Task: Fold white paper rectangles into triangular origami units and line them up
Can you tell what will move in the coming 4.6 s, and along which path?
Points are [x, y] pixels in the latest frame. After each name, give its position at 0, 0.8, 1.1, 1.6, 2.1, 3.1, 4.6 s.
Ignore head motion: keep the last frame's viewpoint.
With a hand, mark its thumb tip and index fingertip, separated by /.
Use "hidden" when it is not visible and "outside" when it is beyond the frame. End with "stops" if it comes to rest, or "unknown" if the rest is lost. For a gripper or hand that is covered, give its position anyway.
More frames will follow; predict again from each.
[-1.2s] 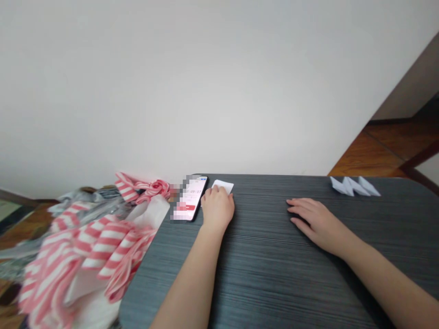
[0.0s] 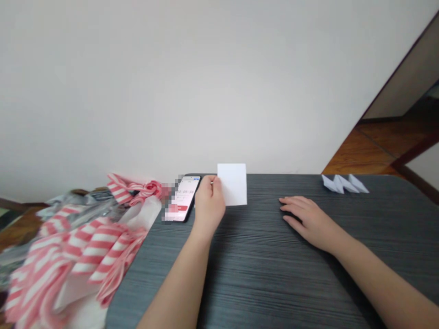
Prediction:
white paper sheet: [232, 185] [285, 211] [286, 216] [283, 217] [285, 215] [287, 214] [291, 222]
left hand: [217, 180]/[221, 185] [270, 206]/[272, 203] [271, 204]/[272, 200] [271, 207]/[274, 205] [274, 210]/[274, 211] [278, 213]/[279, 221] [282, 221]/[280, 239]
right hand: [286, 218]/[279, 212] [292, 210]/[288, 212] [295, 211]/[284, 213] [290, 215]/[282, 208] [291, 213]/[285, 209] [290, 212]/[285, 208] [284, 211]/[284, 220]

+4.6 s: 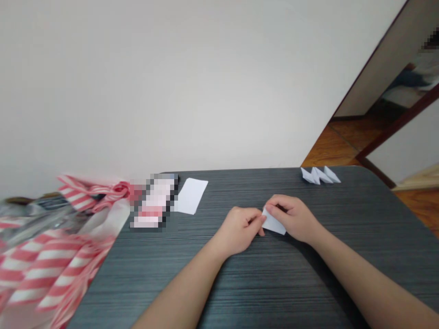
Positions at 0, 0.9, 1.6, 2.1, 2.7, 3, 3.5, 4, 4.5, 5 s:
white paper sheet: [274, 221] [271, 217] [268, 212] [266, 208] [268, 218] [266, 222] [265, 216] [264, 209] [266, 212] [265, 213]
left hand: [265, 217]/[263, 236] [260, 212]/[261, 231] [258, 208]/[255, 224] [256, 206]/[254, 220] [259, 208]/[259, 218] [260, 213]/[260, 223] [260, 209]/[260, 218] [258, 206]/[257, 210] [257, 206]/[260, 208] [259, 209]/[258, 207]
right hand: [267, 207]/[267, 216] [272, 206]/[274, 216] [275, 203]/[279, 215] [278, 202]/[282, 216] [277, 207]/[281, 217] [273, 208]/[276, 217] [272, 206]/[271, 212] [270, 210]/[266, 207] [274, 210]/[266, 210] [268, 212]/[262, 208]

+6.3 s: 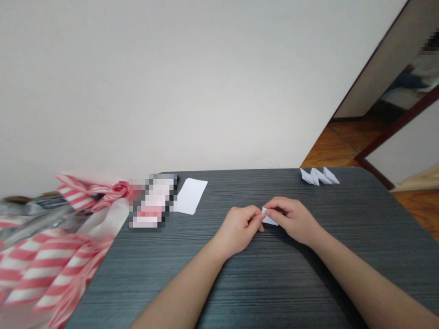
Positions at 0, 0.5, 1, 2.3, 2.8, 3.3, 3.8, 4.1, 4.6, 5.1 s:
white paper sheet: [269, 218] [271, 221] [271, 220] [266, 210] [260, 213] [259, 216] [258, 217] [258, 217] [268, 221] [266, 216]
left hand: [264, 215]/[264, 230] [265, 217]/[265, 232] [264, 217]/[264, 232] [260, 208]/[259, 222] [240, 206]/[243, 206] [192, 195]/[176, 187] [189, 198]/[173, 192] [218, 200]/[215, 187] [256, 220]/[259, 231] [262, 213]/[261, 226]
right hand: [267, 212]/[263, 215] [267, 212]/[265, 217] [267, 210]/[267, 220] [275, 206]/[278, 219] [269, 213]/[273, 225] [267, 217]/[269, 225] [266, 218]/[269, 225] [266, 216]/[269, 226] [272, 212]/[274, 221] [272, 210]/[271, 216]

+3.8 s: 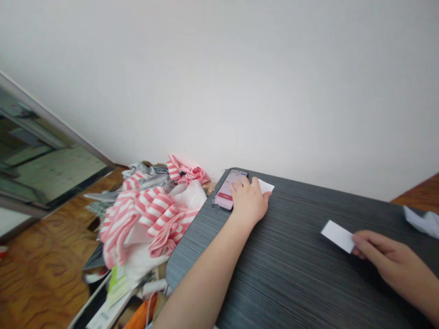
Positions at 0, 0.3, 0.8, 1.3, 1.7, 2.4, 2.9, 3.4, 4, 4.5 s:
white paper sheet: [338, 237] [339, 237] [359, 246] [356, 239] [354, 240] [347, 232] [350, 237] [354, 234] stops
left hand: [268, 193]/[256, 184] [304, 203]/[299, 191] [344, 239]/[344, 251] [352, 233]/[348, 247] [350, 234]/[349, 249] [344, 225]/[345, 244] [348, 230]/[345, 248] [353, 231]/[352, 250] [343, 230]/[341, 249] [347, 233]/[349, 253]
right hand: [352, 241]/[351, 251] [353, 240]/[353, 253] [364, 237]/[366, 249] [366, 236]/[362, 242] [364, 235]/[371, 252] [353, 252]/[354, 241] [357, 251]/[356, 250] [362, 238]/[363, 245] [358, 249]/[355, 243] [361, 239]/[360, 245]

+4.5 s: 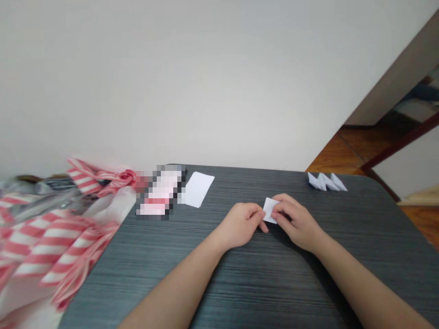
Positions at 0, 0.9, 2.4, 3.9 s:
left hand: [264, 213]/[267, 230] [269, 220]/[268, 235] [269, 221]/[267, 240] [268, 214]/[266, 229]

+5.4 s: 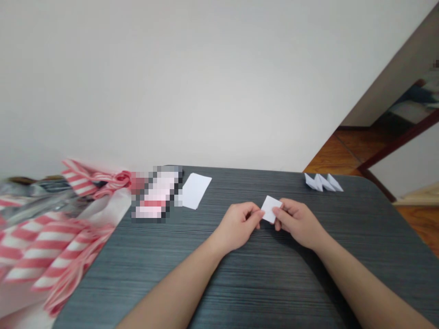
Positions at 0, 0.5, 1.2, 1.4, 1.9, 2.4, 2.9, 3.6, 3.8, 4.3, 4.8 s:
white paper sheet: [271, 209] [273, 210] [273, 210] [270, 209] [268, 213] [268, 213] [268, 211] [265, 213] stops
left hand: [262, 212]/[258, 227] [263, 215]/[260, 229] [263, 214]/[259, 228] [261, 213]/[258, 227] [264, 212]/[263, 219] [266, 216]/[263, 221] [264, 221]/[264, 225] [265, 209]/[262, 216] [262, 208]/[260, 212] [265, 212]/[265, 217] [267, 212]/[266, 219]
right hand: [272, 210]/[277, 222] [270, 214]/[270, 222] [271, 211]/[271, 224] [273, 209]/[275, 225] [270, 217]/[271, 223] [272, 214]/[271, 220] [271, 214]/[270, 214] [277, 215]/[266, 213] [271, 221]/[262, 218] [272, 216]/[273, 219] [272, 214]/[273, 216]

